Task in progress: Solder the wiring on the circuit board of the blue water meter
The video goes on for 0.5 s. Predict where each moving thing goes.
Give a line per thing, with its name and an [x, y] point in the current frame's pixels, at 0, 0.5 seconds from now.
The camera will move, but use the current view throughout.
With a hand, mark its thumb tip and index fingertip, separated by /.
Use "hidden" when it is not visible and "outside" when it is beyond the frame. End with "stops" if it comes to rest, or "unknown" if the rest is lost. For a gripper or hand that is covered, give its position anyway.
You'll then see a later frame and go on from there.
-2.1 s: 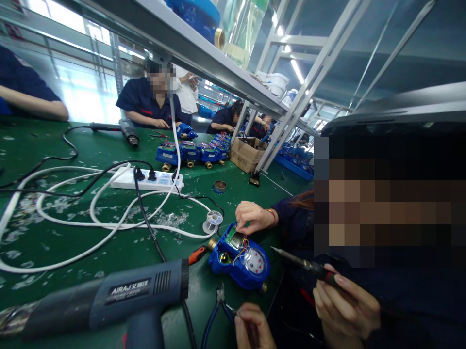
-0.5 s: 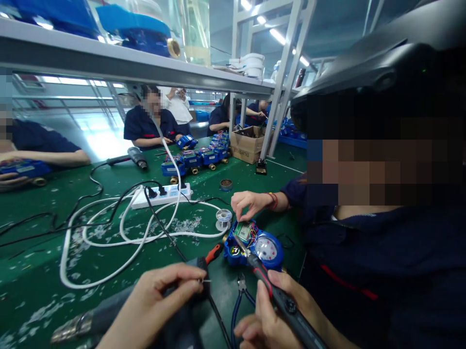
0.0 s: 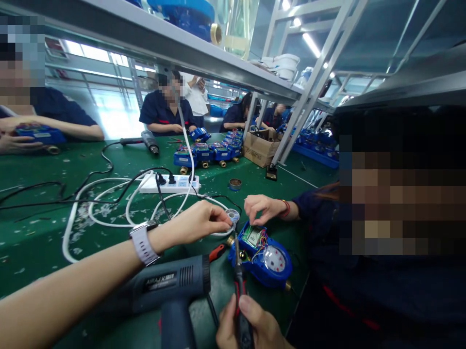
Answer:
left hand: [230, 225]/[230, 230] [239, 220]/[236, 222]

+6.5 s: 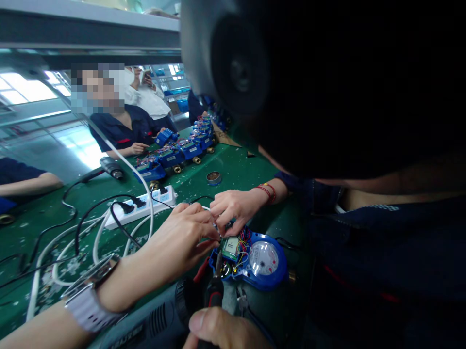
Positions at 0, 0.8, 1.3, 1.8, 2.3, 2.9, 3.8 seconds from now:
red and black soldering iron: [215, 294] [216, 293] [215, 294] [216, 294] [224, 297] [249, 301] [372, 300]
left hand: [218, 241]/[218, 244] [218, 244]/[219, 248] [219, 245]/[217, 248] [220, 246]/[217, 251] [218, 248]/[215, 253] stops
right hand: [222, 231]/[225, 231] [223, 238]/[223, 235] [222, 235]/[224, 234] [228, 230]/[231, 230] [228, 227]/[230, 228] [225, 220]/[228, 218] [283, 293]/[287, 293]

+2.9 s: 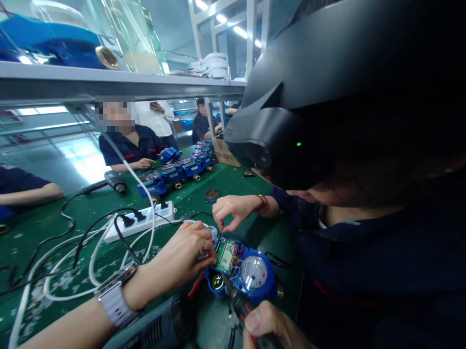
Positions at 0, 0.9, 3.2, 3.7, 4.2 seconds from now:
red and black soldering iron: [242, 308] [333, 296] hidden hidden [225, 296]
right hand: [223, 234]/[225, 232] [270, 294]/[272, 295] unknown

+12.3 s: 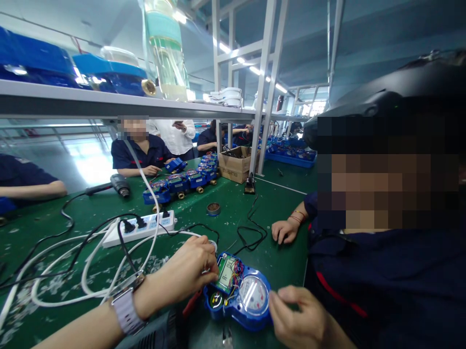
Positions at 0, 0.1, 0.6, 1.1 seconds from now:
right hand: [275, 286]/[265, 294] [274, 323]/[250, 329] [245, 309]/[231, 316] [244, 299]/[232, 313]

